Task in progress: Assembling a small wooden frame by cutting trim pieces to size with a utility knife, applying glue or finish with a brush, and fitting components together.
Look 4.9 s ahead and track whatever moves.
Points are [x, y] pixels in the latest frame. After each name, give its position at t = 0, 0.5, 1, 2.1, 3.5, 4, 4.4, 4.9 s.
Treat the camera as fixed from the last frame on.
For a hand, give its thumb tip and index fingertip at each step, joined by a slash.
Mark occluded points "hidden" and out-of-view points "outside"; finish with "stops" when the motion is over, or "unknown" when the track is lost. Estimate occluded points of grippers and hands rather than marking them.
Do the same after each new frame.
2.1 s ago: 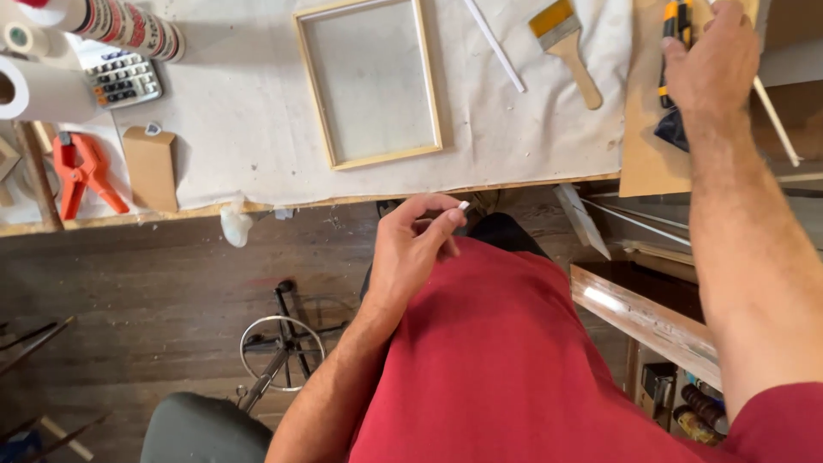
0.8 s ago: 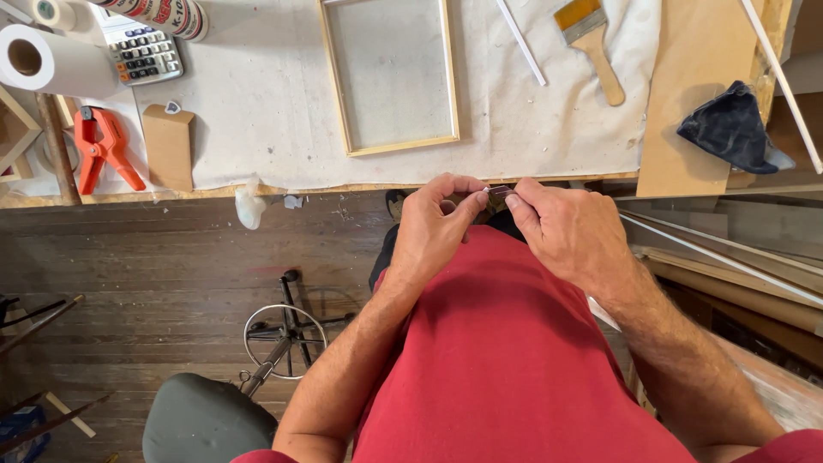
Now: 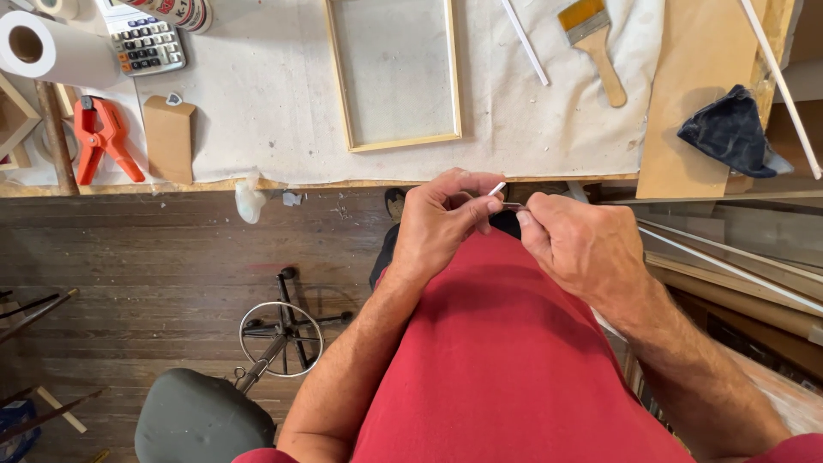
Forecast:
black and orange utility knife: [514, 206] [548, 229] [545, 225] [599, 155] [606, 143] [604, 143] [601, 144] [603, 186]
short white trim strip: [495, 190] [491, 195] [498, 202] [409, 183] [433, 137] [429, 138] hidden hidden
left hand: [499, 203]/[500, 184] [500, 209]/[497, 183] [506, 214]/[500, 192] [430, 193]/[445, 180] [418, 147]/[433, 131] [427, 139]/[439, 139] [440, 137]/[438, 134] [433, 133]/[429, 142]
right hand: [524, 211]/[543, 231] [506, 210]/[505, 202] [510, 212]/[508, 205] [589, 160]/[612, 169] [582, 145]/[612, 152] [582, 146]/[612, 153] [577, 146]/[607, 153] [583, 190]/[606, 198]

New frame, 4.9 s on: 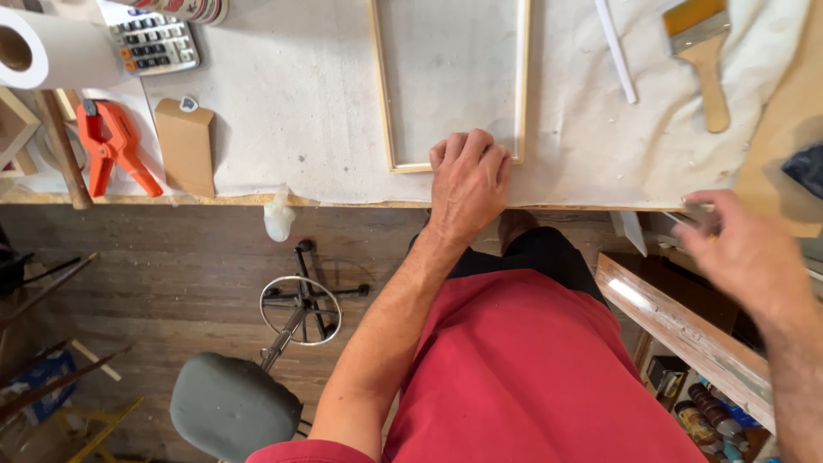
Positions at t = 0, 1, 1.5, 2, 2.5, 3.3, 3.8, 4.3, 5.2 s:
black and orange utility knife: [694, 221] hidden hidden [666, 294] [670, 323] [730, 215] [665, 255] [660, 257] [671, 271]
short white trim strip: hidden [418, 202] [525, 264] [587, 276] [587, 263] [552, 294] [559, 318] [555, 319] [556, 334]
left hand: [504, 155]/[498, 166] [528, 166]/[515, 169] [592, 267]/[584, 247] [594, 289]/[589, 280] [551, 277]/[551, 265] [596, 255]/[604, 227] [609, 253]/[622, 232] [604, 253]/[617, 232] [614, 262]/[628, 237]
right hand: [671, 225]/[694, 232] [630, 355]/[630, 366] [635, 296]/[633, 275] [625, 280]/[620, 267] [653, 268]/[642, 264] [721, 236]/[732, 180] [641, 267]/[670, 210] [644, 265]/[668, 220] [652, 282]/[676, 230]

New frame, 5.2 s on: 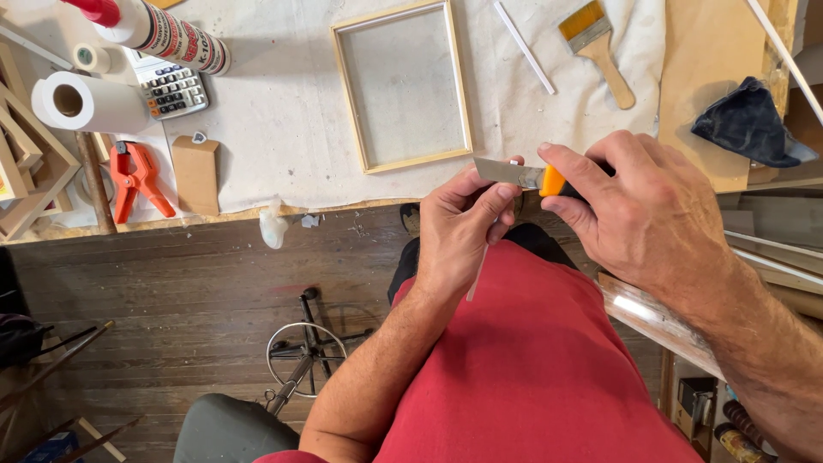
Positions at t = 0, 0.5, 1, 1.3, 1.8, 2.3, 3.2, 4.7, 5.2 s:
black and orange utility knife: [553, 180] [552, 178] [557, 172] [584, 145] [576, 167] [575, 164] [571, 162] [684, 125] [684, 125]
short white trim strip: [484, 255] [482, 264] [490, 259] [501, 249] [510, 244] [507, 241] [504, 246] [466, 192] [417, 152]
left hand: [512, 183]/[523, 166] [511, 183]/[521, 176] [513, 177]/[524, 176] [522, 176]/[530, 162] [538, 171]/[544, 142] [536, 170]/[542, 143] [534, 166]/[539, 143] [438, 173]/[437, 164] [355, 182]/[344, 172]
right hand: [542, 192]/[548, 148] [539, 190]/[549, 146] [542, 185]/[553, 137] [569, 162]/[589, 105] [567, 178]/[573, 129] [568, 173]/[572, 127] [561, 168]/[572, 125] [489, 217]/[485, 208] [448, 142]/[451, 136]

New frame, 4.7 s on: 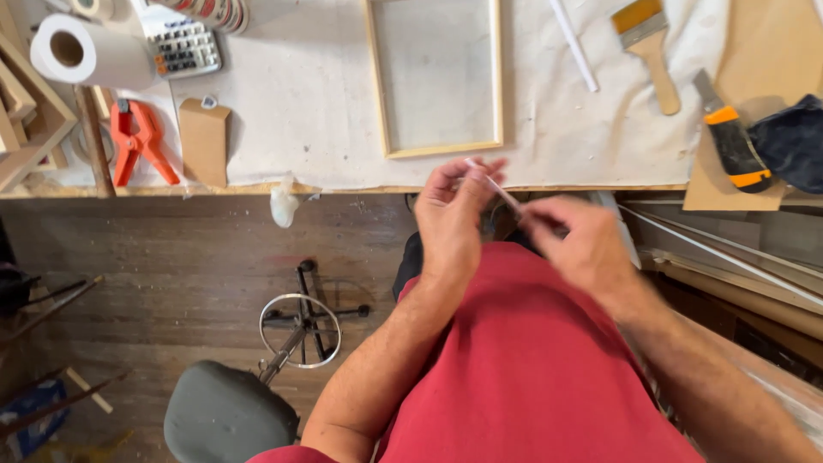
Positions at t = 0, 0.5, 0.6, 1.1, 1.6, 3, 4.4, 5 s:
short white trim strip: [502, 193] [446, 141] [434, 146] [445, 148] hidden hidden hidden hidden
small wooden frame with glass: [436, 72] [436, 72] [436, 72] [436, 76] [435, 76] [447, 73] [440, 104] [444, 118]
wooden-handled flat brush: [647, 49] [647, 49] [647, 49] [647, 49] [647, 49] [647, 49] [478, 172] [534, 175]
left hand: [476, 171]/[475, 160] [380, 168]/[368, 155] [384, 163]/[374, 151] [389, 162]/[395, 149] [482, 140]/[486, 139] [430, 17]/outside [386, 161]/[386, 163] [370, 145]/[371, 156]
right hand: [522, 220]/[518, 210] [481, 133]/[485, 128] [469, 139]/[469, 135] [495, 145]/[495, 125] [498, 133]/[504, 130] [459, 175]/[458, 176] [510, 172]/[503, 162] [552, 155]/[548, 170]

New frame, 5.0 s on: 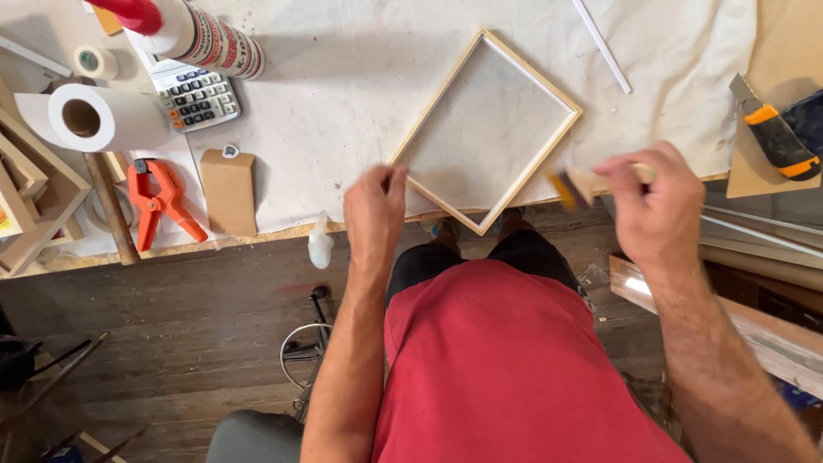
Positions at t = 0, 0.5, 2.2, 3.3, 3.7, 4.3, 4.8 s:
small wooden frame with glass: [484, 132] [500, 120] [518, 125] stops
wooden-handled flat brush: [598, 181] [552, 192] hidden [504, 174] [549, 180] [601, 238] [634, 188]
left hand: [407, 168]/[405, 179] [433, 121]/[434, 118] [450, 316]/[450, 313] [432, 314]/[430, 311] [428, 315]/[429, 312] [420, 310]/[422, 309] [458, 133]/[469, 113]
right hand: [608, 157]/[600, 172] [571, 126]/[548, 159] [517, 134]/[510, 133] [522, 187]/[516, 186] [566, 193]/[576, 195] [600, 200]/[589, 215] [671, 167]/[650, 174]

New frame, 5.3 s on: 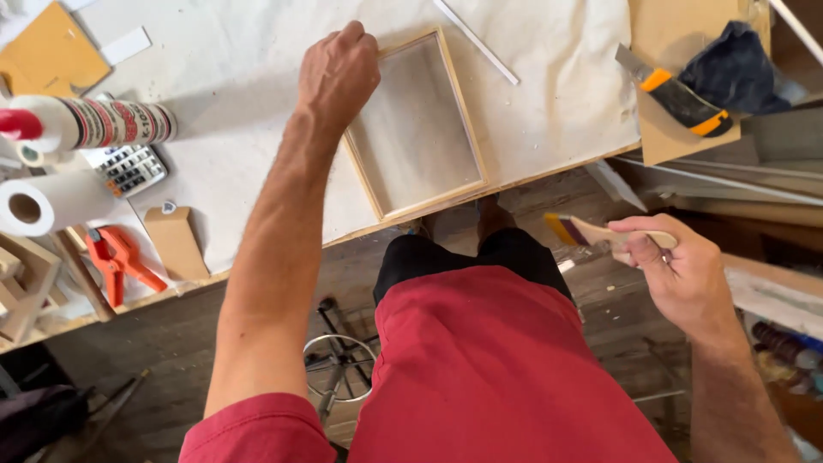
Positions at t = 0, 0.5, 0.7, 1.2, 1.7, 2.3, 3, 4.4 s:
small wooden frame with glass: [409, 126] [421, 172] [426, 196] [430, 209] [431, 213] [417, 184] [402, 174] [388, 197]
wooden-handled flat brush: [598, 233] [477, 242] [463, 212] [456, 237] [438, 246] [522, 225] hidden hidden
left hand: [354, 56]/[360, 66] [376, 145]/[385, 144] [388, 173]/[397, 170] [395, 198]/[407, 194] [396, 203]/[408, 199] [388, 155]/[393, 147] [375, 132]/[390, 130] [326, 133]/[392, 144]
right hand: [632, 236]/[615, 231] [481, 265]/[483, 257] [454, 236]/[467, 228] [457, 235]/[463, 236] [453, 238]/[453, 238] [479, 246]/[470, 238] [439, 269]/[421, 262] [439, 248]/[426, 236]

